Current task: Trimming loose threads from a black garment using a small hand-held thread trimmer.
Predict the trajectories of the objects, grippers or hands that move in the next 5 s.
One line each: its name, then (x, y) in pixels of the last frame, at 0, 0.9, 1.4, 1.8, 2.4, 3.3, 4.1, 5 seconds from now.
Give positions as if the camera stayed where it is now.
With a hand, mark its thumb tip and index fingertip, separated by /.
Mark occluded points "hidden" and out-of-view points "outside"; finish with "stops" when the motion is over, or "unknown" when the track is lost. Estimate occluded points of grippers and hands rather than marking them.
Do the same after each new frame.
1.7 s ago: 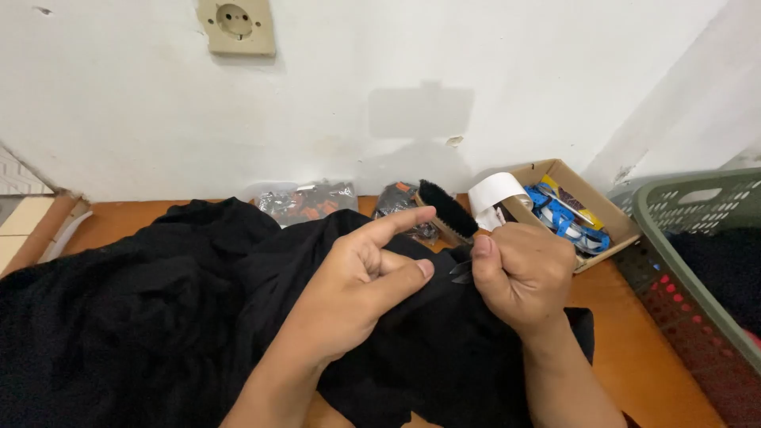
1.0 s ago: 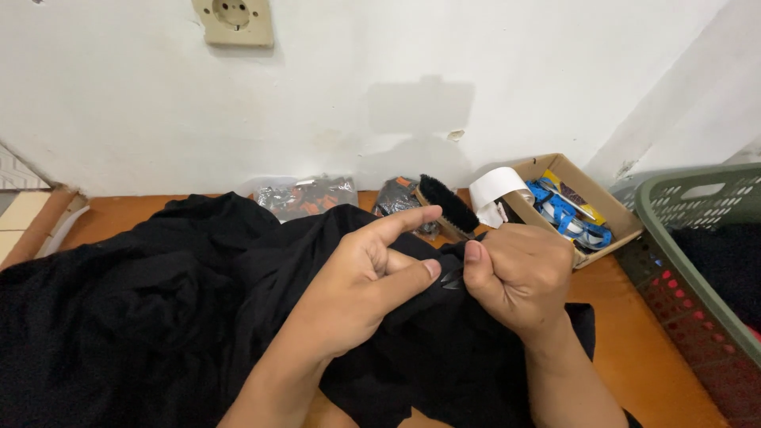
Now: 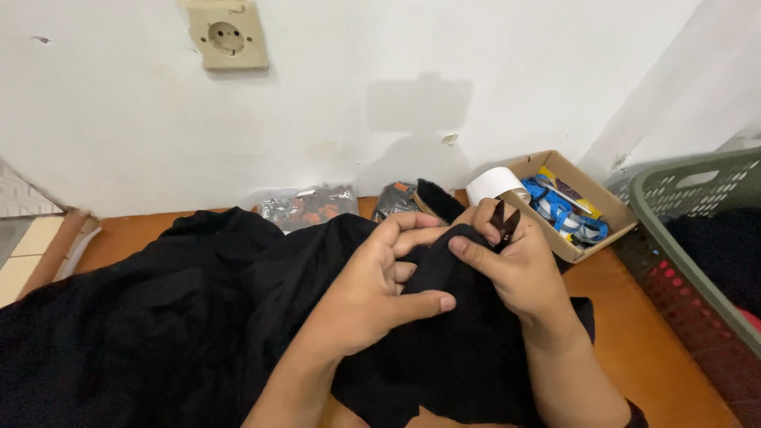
black garment: (404, 339) (426, 242) (430, 319) (440, 312) (373, 287) (373, 310) (326, 282) (391, 294)
small black thread trimmer: (504, 228) (693, 176) (608, 203) (540, 228) (611, 207) (594, 189) (499, 192) (568, 197)
left hand: (451, 301)/(436, 229) (467, 308)/(456, 309) (452, 280)/(469, 279) (452, 269)/(454, 246) (458, 288)/(450, 281) (379, 384)/(357, 388) (188, 128)/(161, 139) (380, 269)/(383, 258)
right hand: (452, 238)/(497, 244) (641, 156)/(663, 192) (574, 188)/(584, 155) (482, 231)/(511, 246) (556, 200)/(589, 225) (551, 182)/(574, 206) (459, 187)/(489, 209) (513, 201)/(543, 217)

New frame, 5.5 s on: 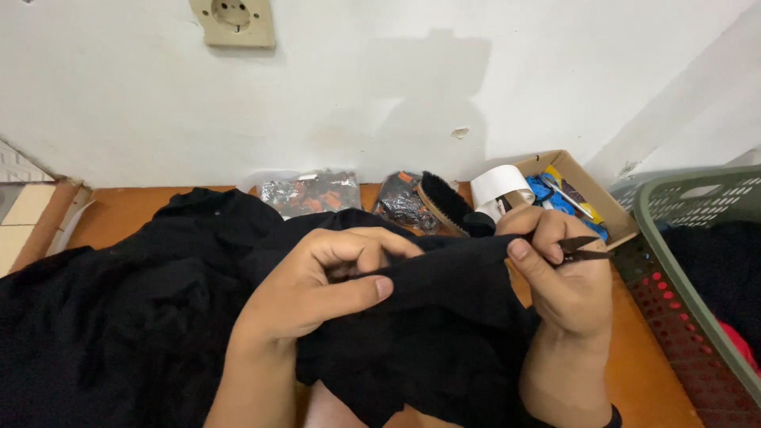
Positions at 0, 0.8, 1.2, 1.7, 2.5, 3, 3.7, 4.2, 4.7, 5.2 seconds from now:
black garment: (404, 315) (429, 312) (435, 315) (432, 313) (423, 311) stops
small black thread trimmer: (575, 250) (538, 268) (511, 266) (504, 266) (495, 263) (488, 263) (480, 263) stops
left hand: (393, 285)/(349, 296) (416, 267)/(390, 263) (399, 242)/(392, 254) (402, 249)/(393, 258) (405, 260)/(398, 255) (409, 261)/(407, 252) (417, 262)/(410, 258) stops
right hand: (513, 243)/(553, 263) (565, 279)/(521, 265) (526, 283)/(493, 244) (519, 272)/(495, 249) (515, 262)/(500, 259) (507, 264)/(496, 261) (498, 266)/(490, 252) (492, 261)/(486, 257) (493, 257)/(488, 254) (495, 258)/(489, 249)

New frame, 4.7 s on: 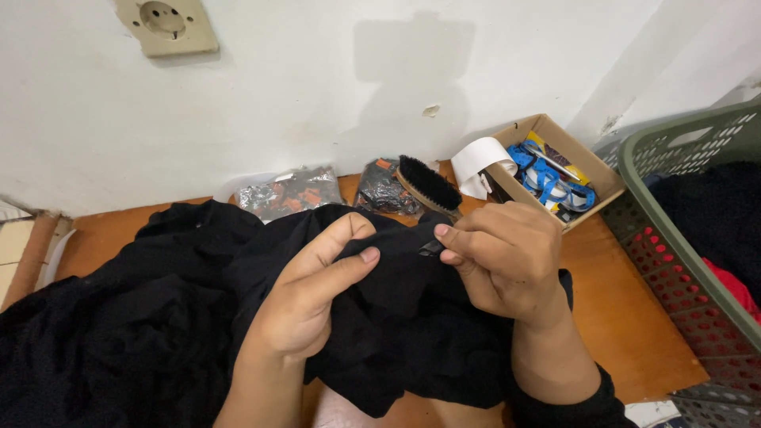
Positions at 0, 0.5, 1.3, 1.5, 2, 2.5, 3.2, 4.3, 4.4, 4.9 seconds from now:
left hand: (376, 251)/(362, 253) (375, 253)/(367, 253) (379, 253)/(374, 250) (385, 255)/(379, 254) (393, 257)/(379, 192) (392, 259)/(385, 193) (392, 257)/(385, 192) (395, 256)/(394, 195) (395, 257)/(394, 195) (393, 258)/(393, 204)

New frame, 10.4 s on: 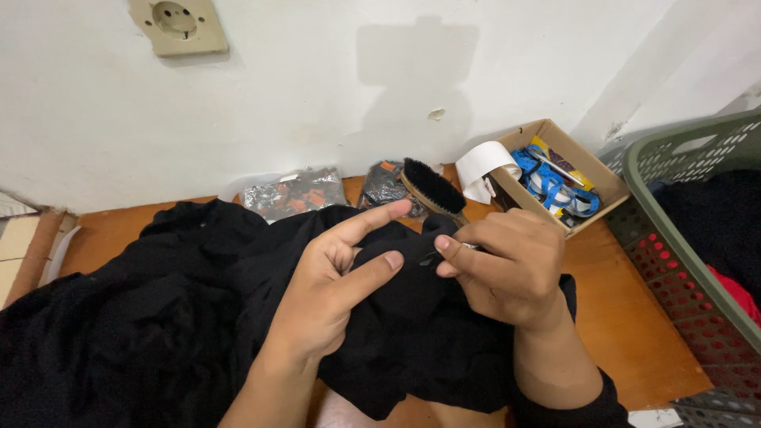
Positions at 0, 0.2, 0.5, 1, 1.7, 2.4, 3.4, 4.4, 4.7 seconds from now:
black garment: (386, 309) (386, 309) (385, 309) (386, 309) (385, 310) (387, 311) (388, 325) stops
left hand: (400, 256)/(411, 204) (400, 256)/(411, 204) (400, 256)/(411, 204) (398, 255)/(407, 203) (401, 255)/(412, 203) (403, 256)/(411, 204) (415, 273)/(399, 198) stops
right hand: (443, 254)/(436, 243) (444, 256)/(437, 240) (441, 259)/(434, 239) (447, 253)/(440, 239) (435, 250)/(435, 244) (433, 258)/(434, 245) (435, 264)/(427, 243) (434, 260)/(427, 243) (431, 266)/(422, 245)

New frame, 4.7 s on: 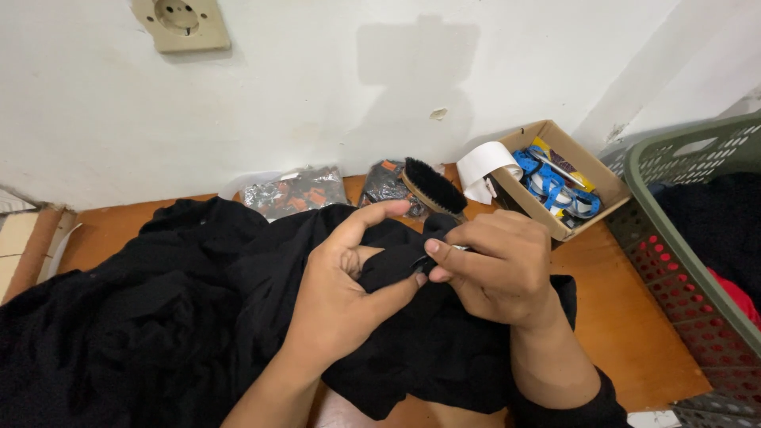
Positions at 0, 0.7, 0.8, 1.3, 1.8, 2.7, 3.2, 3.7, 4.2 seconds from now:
black garment: (392, 329) (395, 331) (395, 331) (395, 327) (395, 328) (399, 338) (403, 335) (403, 326) (403, 350)
small black thread trimmer: (427, 263) (427, 266) (430, 265) (441, 254) (438, 257) (439, 276) (471, 252) (472, 261) (492, 255)
left hand: (419, 277)/(413, 207) (414, 278)/(416, 209) (417, 277)/(417, 212) (426, 274)/(421, 258) (419, 273)/(423, 259) (421, 288)/(428, 273) (420, 279)/(422, 271) (414, 280)/(421, 273) (429, 303)/(432, 281)
right hand: (434, 266)/(425, 244) (429, 269)/(424, 250) (432, 265)/(427, 249) (451, 254)/(444, 244) (446, 259)/(441, 250) (448, 276)/(440, 258) (484, 266)/(469, 234) (418, 275)/(409, 251) (447, 264)/(443, 263)

